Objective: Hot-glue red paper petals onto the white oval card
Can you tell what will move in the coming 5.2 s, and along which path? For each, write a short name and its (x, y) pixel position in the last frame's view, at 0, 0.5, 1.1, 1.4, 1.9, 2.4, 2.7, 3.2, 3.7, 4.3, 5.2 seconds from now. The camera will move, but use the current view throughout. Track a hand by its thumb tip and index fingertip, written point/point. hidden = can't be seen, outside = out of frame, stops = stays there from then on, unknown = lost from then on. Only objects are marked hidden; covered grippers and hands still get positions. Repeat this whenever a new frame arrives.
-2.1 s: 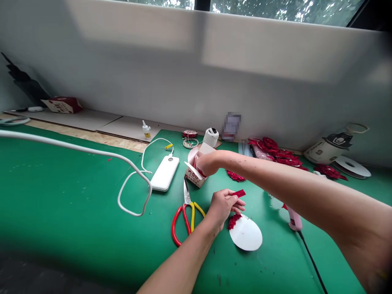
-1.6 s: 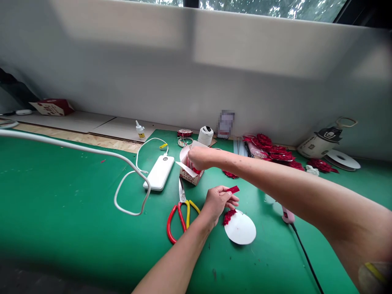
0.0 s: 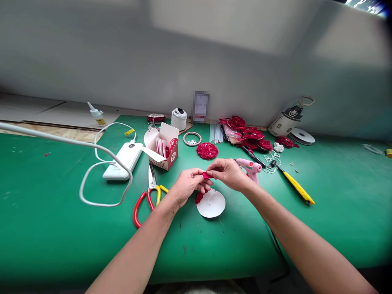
red paper petal strip: (205, 176) (205, 176) (207, 173) (209, 173) (207, 175) (208, 175) (207, 173) (208, 173) (209, 178) (211, 182) (214, 184)
left hand: (210, 176)/(210, 179) (205, 172)/(209, 177) (207, 173)/(205, 176) (209, 173)/(207, 177) (209, 174)/(208, 177) (209, 174)/(205, 177) (208, 174)/(205, 175) (208, 174)/(208, 175) (207, 179)/(212, 182) (209, 188)/(213, 192) (213, 186)/(214, 189)
right hand: (207, 173)/(207, 175) (208, 173)/(206, 176) (228, 158)/(224, 162) (210, 177)/(211, 174) (208, 174)/(210, 181) (212, 171)/(211, 177) (210, 176)/(212, 176) (212, 177)/(210, 178) (215, 180)/(209, 184) (218, 183)/(215, 190) (216, 186)/(215, 191)

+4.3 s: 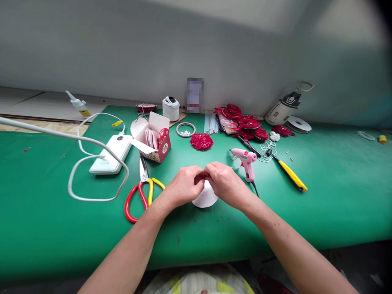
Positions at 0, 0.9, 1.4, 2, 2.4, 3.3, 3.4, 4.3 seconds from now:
pink hot glue gun: (246, 158) (246, 158) (246, 158) (246, 158) (248, 157) (241, 170) (239, 172) (239, 174)
left hand: (202, 180)/(206, 183) (206, 177)/(207, 180) (203, 178)/(204, 180) (207, 176)/(206, 178) (210, 175)/(209, 178) (205, 166)/(203, 167) (205, 167)/(204, 168) (206, 169)/(205, 172)
right hand: (212, 174)/(208, 182) (209, 178)/(209, 182) (208, 178)/(206, 182) (246, 176)/(243, 181) (248, 162)/(247, 162) (237, 179)/(225, 175) (236, 180)/(224, 175) (233, 186)/(223, 171)

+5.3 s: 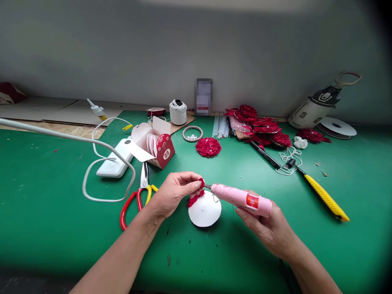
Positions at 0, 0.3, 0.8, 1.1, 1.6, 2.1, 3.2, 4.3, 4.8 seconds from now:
red paper petal strip: (202, 183) (199, 182) (203, 186) (207, 185) (206, 186) (206, 187) (209, 192) (206, 190) (206, 190)
pink hot glue gun: (241, 199) (239, 198) (249, 191) (238, 193) (232, 193) (232, 193) (237, 197) (234, 196) (239, 197)
left hand: (205, 183)/(204, 186) (201, 181)/(202, 184) (206, 188)/(206, 187) (211, 187)/(206, 185) (210, 186)/(206, 187) (210, 187)/(207, 188) (206, 192)/(207, 195) (203, 190)/(205, 193) (202, 191)/(204, 194)
right hand: (237, 211)/(224, 194) (238, 209)/(225, 192) (248, 200)/(237, 197) (235, 202)/(219, 190) (230, 202)/(217, 189) (231, 202)/(217, 191) (234, 206)/(220, 194) (233, 206)/(220, 198) (237, 206)/(222, 194)

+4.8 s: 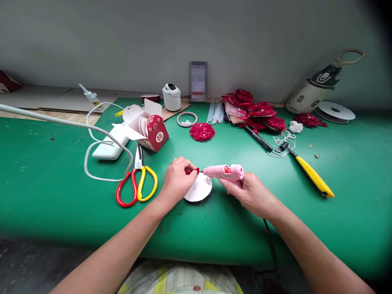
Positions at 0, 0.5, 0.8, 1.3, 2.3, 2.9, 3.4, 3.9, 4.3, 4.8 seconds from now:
right hand: (222, 181)/(210, 172) (219, 182)/(207, 173) (218, 183)/(209, 180) (217, 182)/(207, 174) stops

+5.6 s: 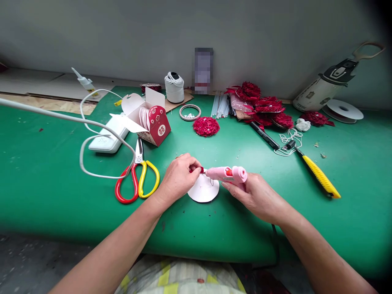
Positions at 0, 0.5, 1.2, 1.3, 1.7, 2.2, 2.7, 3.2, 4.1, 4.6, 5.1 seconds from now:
right hand: (225, 183)/(211, 169) (223, 181)/(211, 171) (223, 182)/(211, 173) (224, 182)/(211, 174) (227, 183)/(220, 184) (227, 182)/(219, 181) (227, 181)/(225, 189) (226, 180)/(216, 178) (225, 180)/(227, 195) (228, 180)/(227, 192) (226, 180)/(223, 188)

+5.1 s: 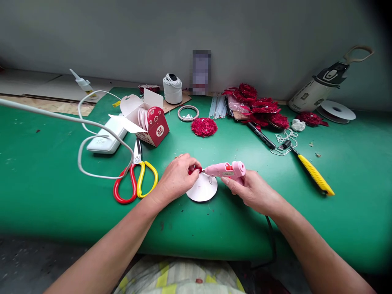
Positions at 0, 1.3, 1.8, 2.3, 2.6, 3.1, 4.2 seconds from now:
right hand: (223, 178)/(221, 187) (223, 175)/(236, 189) (224, 178)/(237, 192) (226, 177)/(238, 190) (224, 176)/(238, 190) (223, 177)/(235, 191) (222, 177)/(234, 192)

